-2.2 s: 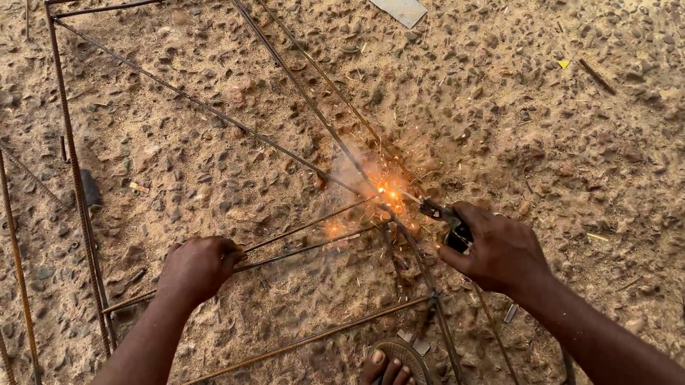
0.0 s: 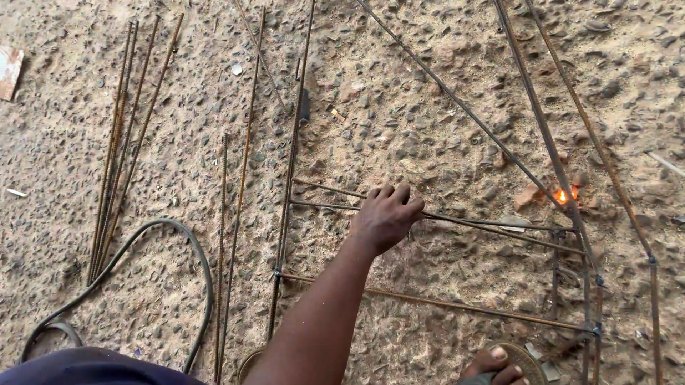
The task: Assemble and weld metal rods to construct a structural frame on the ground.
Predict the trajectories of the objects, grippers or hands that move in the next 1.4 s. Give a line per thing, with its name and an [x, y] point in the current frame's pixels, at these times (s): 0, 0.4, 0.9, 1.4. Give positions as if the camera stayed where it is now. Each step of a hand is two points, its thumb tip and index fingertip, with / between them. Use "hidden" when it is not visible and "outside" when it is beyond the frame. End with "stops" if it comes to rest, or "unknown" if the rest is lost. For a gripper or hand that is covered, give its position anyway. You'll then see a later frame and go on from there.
short rusty metal rod: [439, 217] [437, 208] [438, 206] [412, 198]
left hand: [422, 220]/[416, 211] [414, 212]/[414, 203] [412, 207]/[410, 199] [404, 205]/[403, 199]

